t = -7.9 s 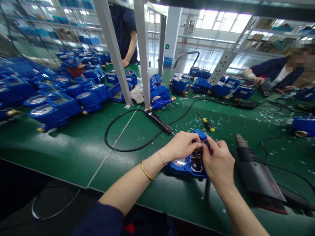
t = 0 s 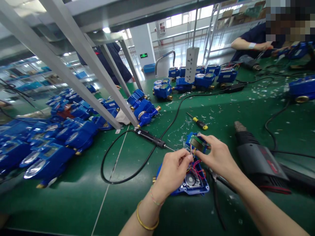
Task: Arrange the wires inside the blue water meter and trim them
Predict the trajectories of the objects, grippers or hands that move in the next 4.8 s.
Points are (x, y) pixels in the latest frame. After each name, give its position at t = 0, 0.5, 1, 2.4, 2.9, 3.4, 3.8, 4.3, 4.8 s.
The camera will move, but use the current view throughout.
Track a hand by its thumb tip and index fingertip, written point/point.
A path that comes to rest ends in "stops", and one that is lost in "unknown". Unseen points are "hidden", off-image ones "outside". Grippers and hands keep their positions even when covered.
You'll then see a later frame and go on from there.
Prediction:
left hand: (190, 156)/(191, 167) (190, 166)/(190, 172) (193, 170)/(193, 170) (182, 160)/(181, 163) (187, 161)/(186, 161) (189, 162)/(190, 167) (187, 158)/(187, 165) (186, 163)/(187, 167) (177, 164)/(179, 167)
right hand: (195, 149)/(197, 136) (195, 169)/(193, 173) (189, 173)/(190, 180) (192, 168)/(195, 173) (193, 168)/(195, 173) (193, 167)/(194, 173) (193, 166)/(195, 173) stops

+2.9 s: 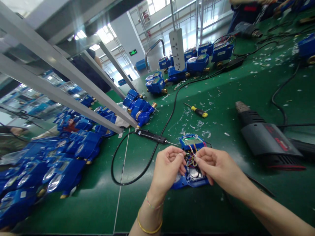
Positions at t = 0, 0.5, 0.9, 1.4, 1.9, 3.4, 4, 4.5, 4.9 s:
blue water meter with wires: (190, 166) (191, 166) (191, 166) (191, 167) (189, 166) (182, 169) (184, 168) stops
left hand: (185, 155)/(185, 155) (188, 155)/(190, 160) (185, 152)/(187, 159) (185, 157)/(187, 161) (177, 159)/(179, 162) (178, 166)/(180, 165) (184, 159)/(182, 168) (186, 163)/(183, 167) (187, 161)/(183, 168)
right hand: (192, 161)/(196, 165) (193, 160)/(196, 165) (193, 159)/(197, 165) (193, 160)/(197, 165) (193, 160)/(198, 165) (187, 164)/(181, 160) (188, 166)/(184, 164) stops

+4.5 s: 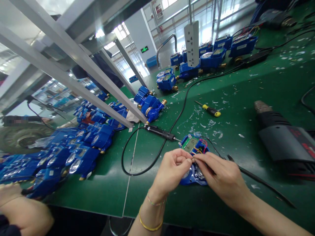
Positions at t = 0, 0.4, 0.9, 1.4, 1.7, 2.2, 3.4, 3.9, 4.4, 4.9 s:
left hand: (196, 159)/(191, 163) (197, 158)/(191, 163) (196, 154)/(192, 162) (207, 164)/(203, 166) (203, 164)/(203, 166) (199, 160)/(200, 164) (185, 155)/(187, 164) (190, 156)/(187, 159) (196, 157)/(193, 166) (191, 156)/(193, 159)
right hand: (197, 161)/(194, 160) (198, 161)/(194, 160) (200, 161)/(196, 159) (206, 160)/(208, 159) (205, 161)/(208, 159) (207, 162)/(207, 161) (214, 158)/(209, 153) (218, 156)/(211, 151) (200, 156)/(197, 155) (202, 157)/(199, 159)

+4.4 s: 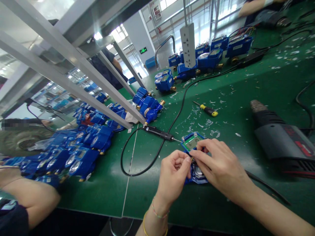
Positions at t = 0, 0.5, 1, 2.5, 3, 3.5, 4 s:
left hand: (192, 156)/(189, 166) (187, 156)/(189, 158) (202, 158)/(197, 163) (164, 149)/(164, 159) (199, 155)/(203, 158) (199, 155)/(203, 151) (200, 157)/(204, 159)
right hand: (196, 156)/(193, 155) (198, 156)/(195, 158) (200, 166)/(201, 163) (205, 161)/(213, 176) stops

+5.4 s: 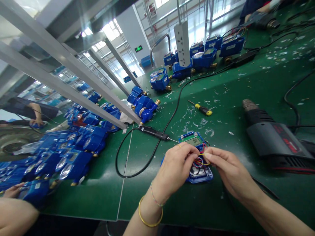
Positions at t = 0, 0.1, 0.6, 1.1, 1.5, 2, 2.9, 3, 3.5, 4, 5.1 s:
left hand: (196, 154)/(201, 158) (195, 153)/(200, 157) (198, 154)/(200, 157) (197, 155)/(201, 157) (190, 153)/(195, 153) (193, 155)/(196, 155) (190, 156)/(192, 163) (191, 156)/(194, 159) (192, 159)/(194, 162) (192, 155)/(193, 157) (191, 156)/(191, 161)
right hand: (204, 153)/(207, 165) (204, 153)/(208, 165) (204, 153)/(209, 165) (202, 156)/(199, 160) (202, 160)/(197, 160) (200, 159)/(195, 156) (202, 160)/(194, 157) (201, 159)/(196, 157) (202, 163)/(193, 159) (200, 158)/(193, 158) (196, 173)/(192, 176)

